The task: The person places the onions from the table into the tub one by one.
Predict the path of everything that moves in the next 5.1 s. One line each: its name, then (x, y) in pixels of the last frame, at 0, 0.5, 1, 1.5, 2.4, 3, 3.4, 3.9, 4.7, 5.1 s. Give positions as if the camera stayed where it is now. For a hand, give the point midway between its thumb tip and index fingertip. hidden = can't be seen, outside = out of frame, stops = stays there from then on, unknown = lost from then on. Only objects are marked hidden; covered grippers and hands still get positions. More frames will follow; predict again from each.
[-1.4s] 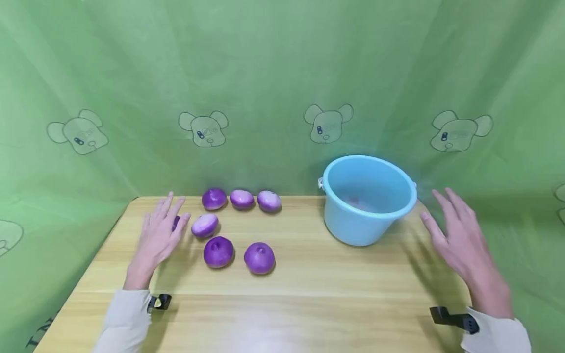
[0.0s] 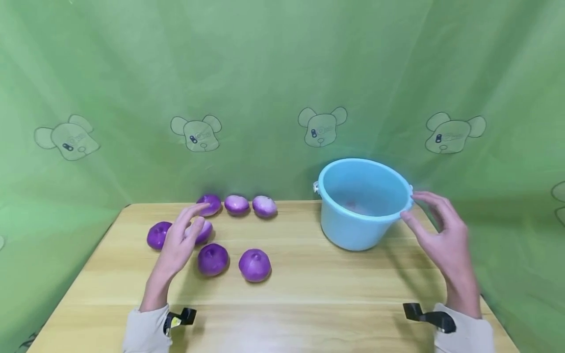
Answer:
left hand: (221, 211) (232, 217) (239, 220) (243, 221) (259, 231) (267, 237) (271, 241) (274, 244) (277, 249) (278, 252)
right hand: (420, 205) (399, 215) (394, 220) stops

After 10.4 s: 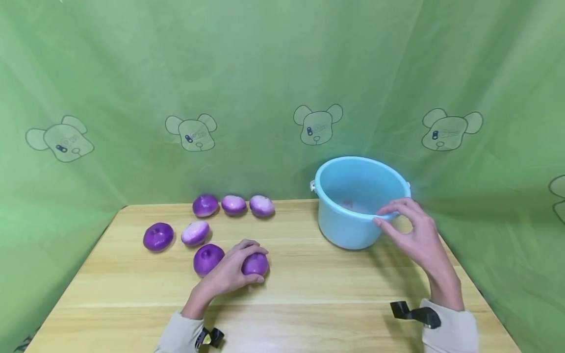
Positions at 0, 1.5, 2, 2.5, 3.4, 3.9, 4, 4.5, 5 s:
purple onion: (254, 265) (254, 262) (254, 260) (254, 258) (258, 257) (261, 255) (262, 255) (264, 254) (267, 251)

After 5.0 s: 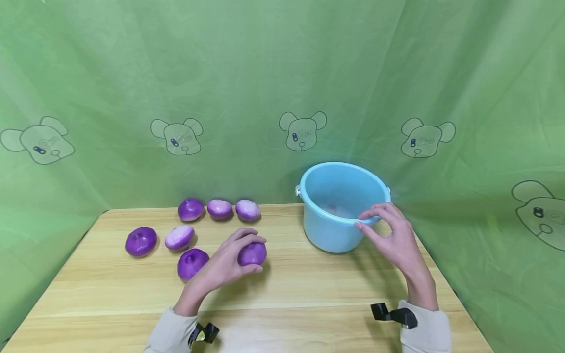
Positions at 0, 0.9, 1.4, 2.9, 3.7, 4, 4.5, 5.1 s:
purple onion: (252, 254) (258, 249) (261, 247) (270, 236) (277, 232) (279, 230) (284, 227) (290, 224)
left hand: (278, 253) (284, 247) (287, 245) (297, 236) (303, 231) (305, 229) (311, 227) (317, 223)

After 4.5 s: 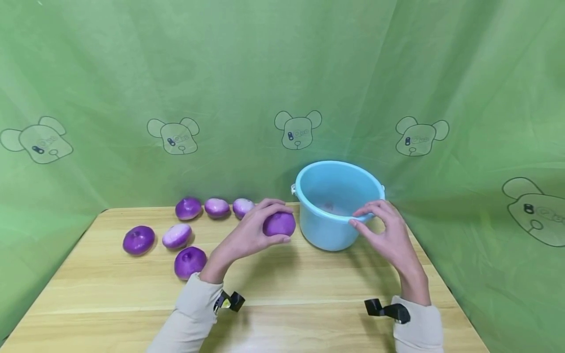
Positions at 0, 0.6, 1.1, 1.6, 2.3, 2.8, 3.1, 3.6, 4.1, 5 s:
purple onion: (279, 225) (284, 222) (289, 220) (294, 216) (299, 206) (306, 203) (309, 200) (315, 195) (322, 193) (328, 193)
left hand: (305, 225) (311, 221) (315, 219) (321, 216) (325, 207) (332, 203) (335, 201) (341, 196) (347, 192) (351, 192)

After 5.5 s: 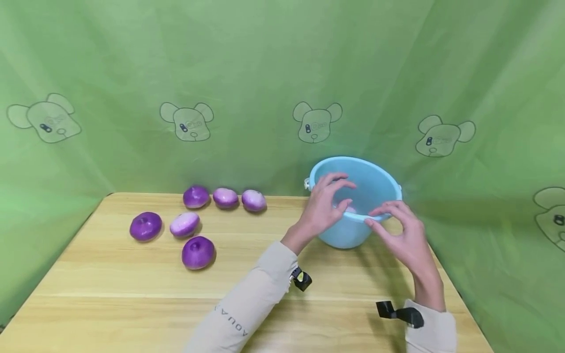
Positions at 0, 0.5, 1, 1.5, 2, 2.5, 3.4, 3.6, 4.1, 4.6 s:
left hand: (366, 194) (365, 200) (366, 204) (359, 205) (344, 209) (326, 213) (303, 219) (297, 220) (288, 217) (280, 216)

